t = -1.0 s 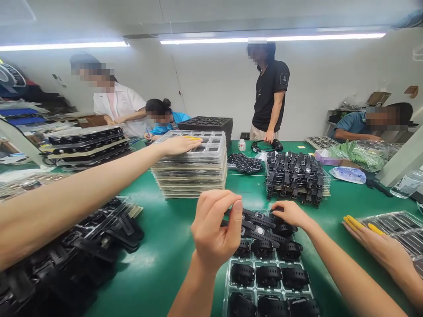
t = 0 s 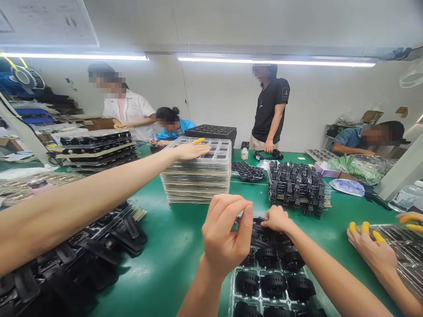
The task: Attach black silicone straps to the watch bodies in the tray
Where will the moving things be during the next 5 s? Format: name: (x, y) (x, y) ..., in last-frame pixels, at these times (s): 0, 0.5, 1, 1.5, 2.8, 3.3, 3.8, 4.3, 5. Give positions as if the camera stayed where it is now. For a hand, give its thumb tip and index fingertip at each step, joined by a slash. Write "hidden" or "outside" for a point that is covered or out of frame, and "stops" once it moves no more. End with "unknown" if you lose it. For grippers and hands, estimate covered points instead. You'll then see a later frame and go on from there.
black smartwatch with strap: (270, 225) (281, 198) (259, 200) (284, 208) (285, 218) (284, 218) (281, 220) (282, 221) (285, 222)
left hand: (246, 209)/(254, 210) (253, 192)/(257, 192) (247, 185)/(250, 192) (281, 213)/(282, 217) (285, 221)/(287, 210) (281, 208)/(281, 202) (278, 209)/(277, 200) (279, 210)/(279, 201) (284, 211)/(283, 206)
right hand: (261, 219)/(263, 215) (283, 196)/(277, 207) (291, 206)/(277, 196) (293, 200)/(284, 207) (289, 206)/(285, 208) unknown

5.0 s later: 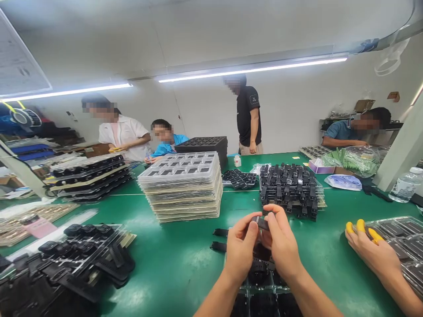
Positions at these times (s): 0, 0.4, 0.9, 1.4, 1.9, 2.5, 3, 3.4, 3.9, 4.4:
black smartwatch with strap: (262, 236) (260, 235) (254, 237) (252, 243) (268, 253) (277, 252) (278, 252) (259, 227) (261, 219) (255, 233)
left hand: (259, 225)/(263, 217) (260, 225)/(262, 215) (249, 220)/(252, 211) (251, 219)/(258, 219) (275, 234)/(285, 248) (280, 242)/(287, 262) (280, 248)/(287, 263) (261, 230)/(264, 219) (256, 230)/(264, 222) (246, 221)/(250, 220)

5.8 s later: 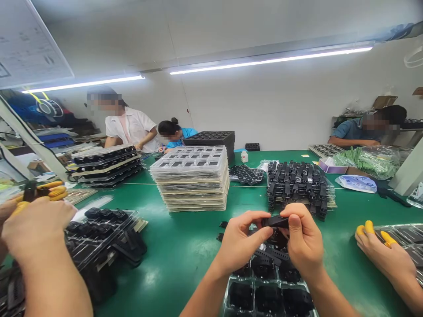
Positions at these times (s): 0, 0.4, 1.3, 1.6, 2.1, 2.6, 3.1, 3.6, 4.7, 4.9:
black smartwatch with strap: (276, 227) (268, 225) (269, 221) (269, 224) (275, 223) (270, 224) (275, 224) (277, 223) (281, 222) (283, 225)
left hand: (271, 230)/(272, 217) (267, 226)/(268, 210) (269, 223)/(267, 209) (268, 223)/(268, 211) (271, 226)/(270, 213) (267, 224)/(269, 211) (273, 225)/(273, 213) (270, 223)/(268, 210) (266, 226)/(273, 223) (267, 228)/(273, 224)
right hand: (289, 217)/(279, 221) (272, 218)/(265, 215) (275, 214)/(267, 207) (275, 217)/(266, 212) (276, 217)/(274, 210) (272, 218)/(263, 212) (279, 214)/(273, 212) (275, 215)/(269, 205) (266, 219)/(271, 208) (271, 219)/(277, 206)

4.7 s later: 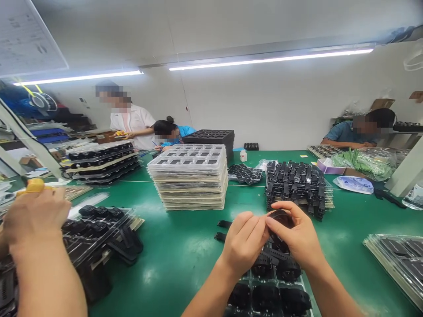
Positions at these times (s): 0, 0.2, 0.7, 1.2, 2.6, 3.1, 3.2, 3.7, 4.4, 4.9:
black smartwatch with strap: (280, 222) (283, 225) (262, 221) hidden hidden hidden hidden hidden hidden hidden
black smartwatch with strap: hidden hidden (238, 234) (229, 235) hidden hidden hidden hidden hidden hidden
left hand: (265, 226)/(272, 223) (267, 228)/(272, 224) (217, 217)/(224, 218) (184, 226)/(188, 227) (242, 199)/(248, 210) (263, 218)/(262, 234) (266, 221)/(265, 237) (275, 232)/(276, 222) (270, 223)/(271, 212) (261, 219)/(271, 211)
right hand: (266, 218)/(271, 208) (270, 218)/(277, 205) (258, 215)/(257, 214) (244, 227)/(247, 223) (296, 227)/(285, 204) (293, 208)/(284, 214) (284, 210)/(278, 212) (280, 213)/(278, 218) (287, 215)/(277, 208) (280, 217)/(274, 235)

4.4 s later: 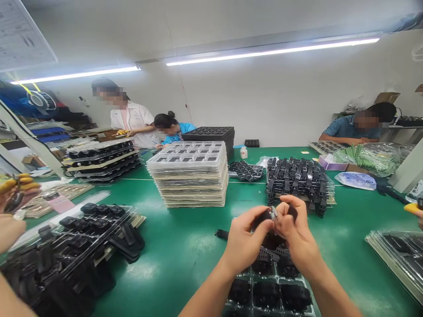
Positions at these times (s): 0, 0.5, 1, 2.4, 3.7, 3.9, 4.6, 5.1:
left hand: (271, 221)/(271, 209) (260, 217)/(271, 208) (279, 226)/(281, 212) (290, 242)/(299, 264) (267, 226)/(273, 211) (269, 229)/(276, 215) (253, 218)/(256, 213) (272, 244)/(265, 207)
right hand: (288, 212)/(277, 205) (280, 215)/(275, 232) (278, 214)/(270, 225) (295, 197)/(292, 204) (276, 208)/(274, 220) (280, 205)/(278, 221) (256, 237)/(251, 214) unknown

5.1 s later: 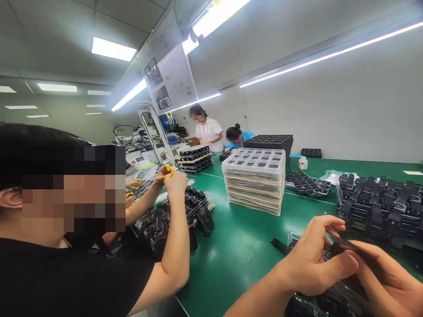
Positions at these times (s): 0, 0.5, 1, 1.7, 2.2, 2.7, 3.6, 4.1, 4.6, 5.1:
black smartwatch with strap: (345, 260) (349, 248) (363, 255) (375, 261) (352, 252) (363, 271) (347, 294) (352, 299) (345, 291) (349, 298)
left hand: (365, 271)/(346, 225) (377, 270)/(354, 234) (365, 260)/(353, 239) (367, 266)/(359, 247) (353, 255)/(350, 236) (369, 273)/(361, 255) (357, 308)/(349, 283) (361, 305)/(348, 290) (352, 295)/(346, 282) (356, 303)/(349, 288)

